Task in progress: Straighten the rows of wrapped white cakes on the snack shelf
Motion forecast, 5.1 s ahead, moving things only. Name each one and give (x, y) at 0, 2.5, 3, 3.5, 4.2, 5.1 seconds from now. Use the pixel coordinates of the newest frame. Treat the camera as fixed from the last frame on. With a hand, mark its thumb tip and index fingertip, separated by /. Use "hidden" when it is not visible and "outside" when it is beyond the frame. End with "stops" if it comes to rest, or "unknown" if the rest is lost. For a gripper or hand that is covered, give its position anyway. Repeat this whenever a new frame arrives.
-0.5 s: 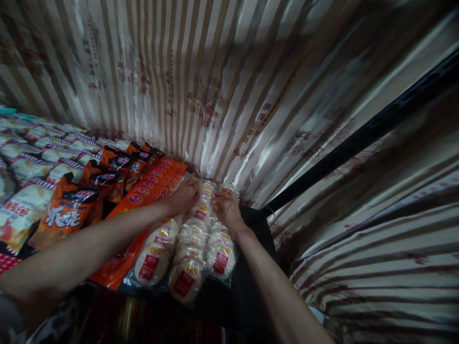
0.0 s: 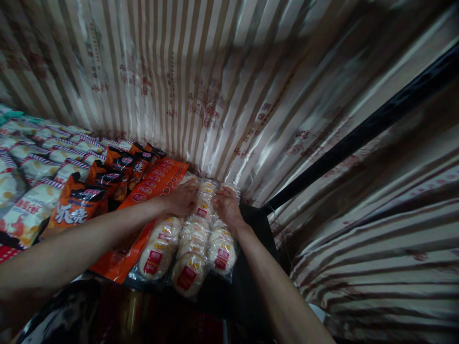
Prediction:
left hand: (196, 206)/(198, 206) (193, 217)/(193, 217) (195, 211)/(198, 211) (196, 209)/(199, 208) (189, 224)/(191, 222) (195, 216)/(197, 215)
right hand: (215, 203)/(212, 205) (212, 212)/(210, 211) (212, 212)/(210, 207) (210, 216)/(209, 215) (210, 215)/(208, 216) (208, 224)/(209, 222)

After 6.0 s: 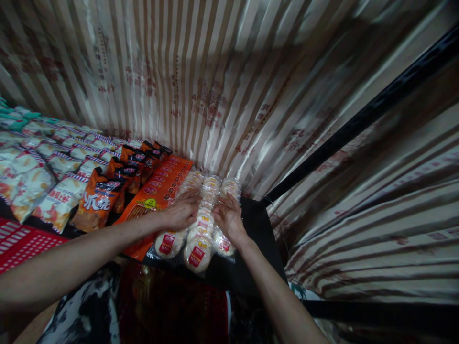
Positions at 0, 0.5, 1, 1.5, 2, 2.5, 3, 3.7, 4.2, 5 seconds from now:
left hand: (194, 217)/(194, 220) (198, 212)/(202, 209) (198, 212)/(202, 206) (196, 215)/(199, 211) (200, 255)/(214, 236) (197, 242)/(203, 234) (200, 241)/(202, 235) (194, 253)/(195, 249) (182, 282)/(195, 265) (181, 281)/(193, 263)
right hand: (214, 213)/(213, 215) (214, 215)/(214, 215) (216, 220)/(216, 222) (216, 218)/(215, 222) (216, 218)/(215, 221) (214, 218)/(215, 221) (216, 221)/(218, 214) (210, 258)/(212, 253) (208, 257)/(209, 256) (206, 256)/(208, 249)

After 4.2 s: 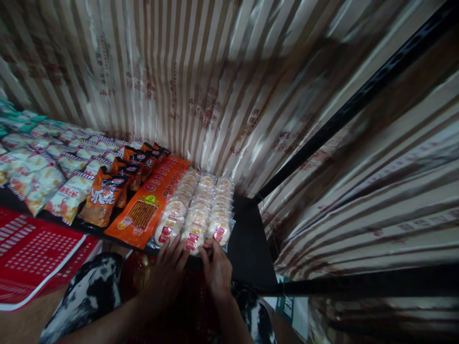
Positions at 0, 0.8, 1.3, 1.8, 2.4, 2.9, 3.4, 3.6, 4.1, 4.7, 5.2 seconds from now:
wrapped round white cake with red label: (193, 239) (193, 239) (197, 245) (216, 247) (222, 241) (221, 240) (222, 240) (221, 239) (222, 245) stops
left hand: (179, 267)/(191, 252) (179, 267)/(189, 251) (178, 274)/(195, 257) (202, 280)/(216, 261) (215, 272)/(221, 254) (217, 273)/(221, 253) (214, 274)/(222, 252) (216, 278)/(224, 254) (192, 270)/(202, 253) (171, 252)/(186, 237) (221, 229)/(220, 210)
right hand: (203, 245)/(204, 245) (201, 245)/(203, 239) (202, 252)/(205, 253) (223, 253)/(224, 253) (228, 246)/(228, 245) (228, 245)/(231, 247) (229, 244)/(233, 247) (234, 240)/(236, 244) (243, 239)/(242, 238) (244, 239)/(242, 229) (224, 195)/(227, 186)

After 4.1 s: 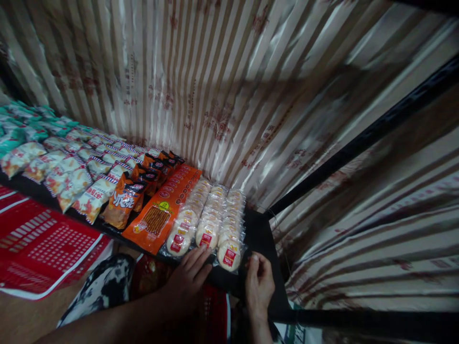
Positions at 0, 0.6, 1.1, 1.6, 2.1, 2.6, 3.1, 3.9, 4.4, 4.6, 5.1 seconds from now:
left hand: (201, 283)/(212, 267) (183, 262)/(198, 248) (232, 243)/(232, 224) (244, 255)/(246, 234) (242, 259)/(244, 238) (243, 259)/(245, 238) (240, 257)/(245, 237) (244, 258)/(245, 237) (234, 250)/(239, 230) (231, 250)/(237, 231) (232, 254)/(236, 232)
right hand: (255, 256)/(253, 256) (257, 257)/(253, 246) (236, 209)/(238, 200) (229, 199)/(231, 194) (228, 200)/(230, 196) (230, 199)/(234, 194) (229, 196)/(233, 192) (229, 191)/(231, 187) (210, 192)/(216, 187) stops

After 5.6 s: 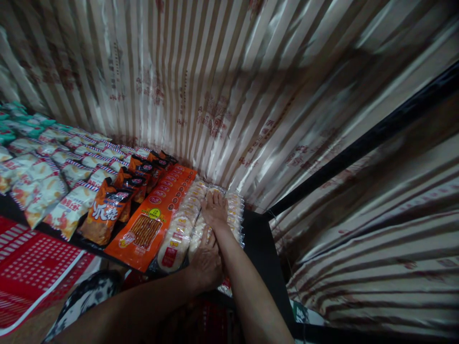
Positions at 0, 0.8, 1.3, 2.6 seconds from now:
left hand: (231, 265)/(234, 242) (233, 268)/(236, 241) (225, 276)/(225, 246) (183, 301)/(196, 269)
right hand: (203, 199)/(210, 193) (203, 201)/(209, 193) (250, 240)/(252, 222) (223, 278)/(232, 255)

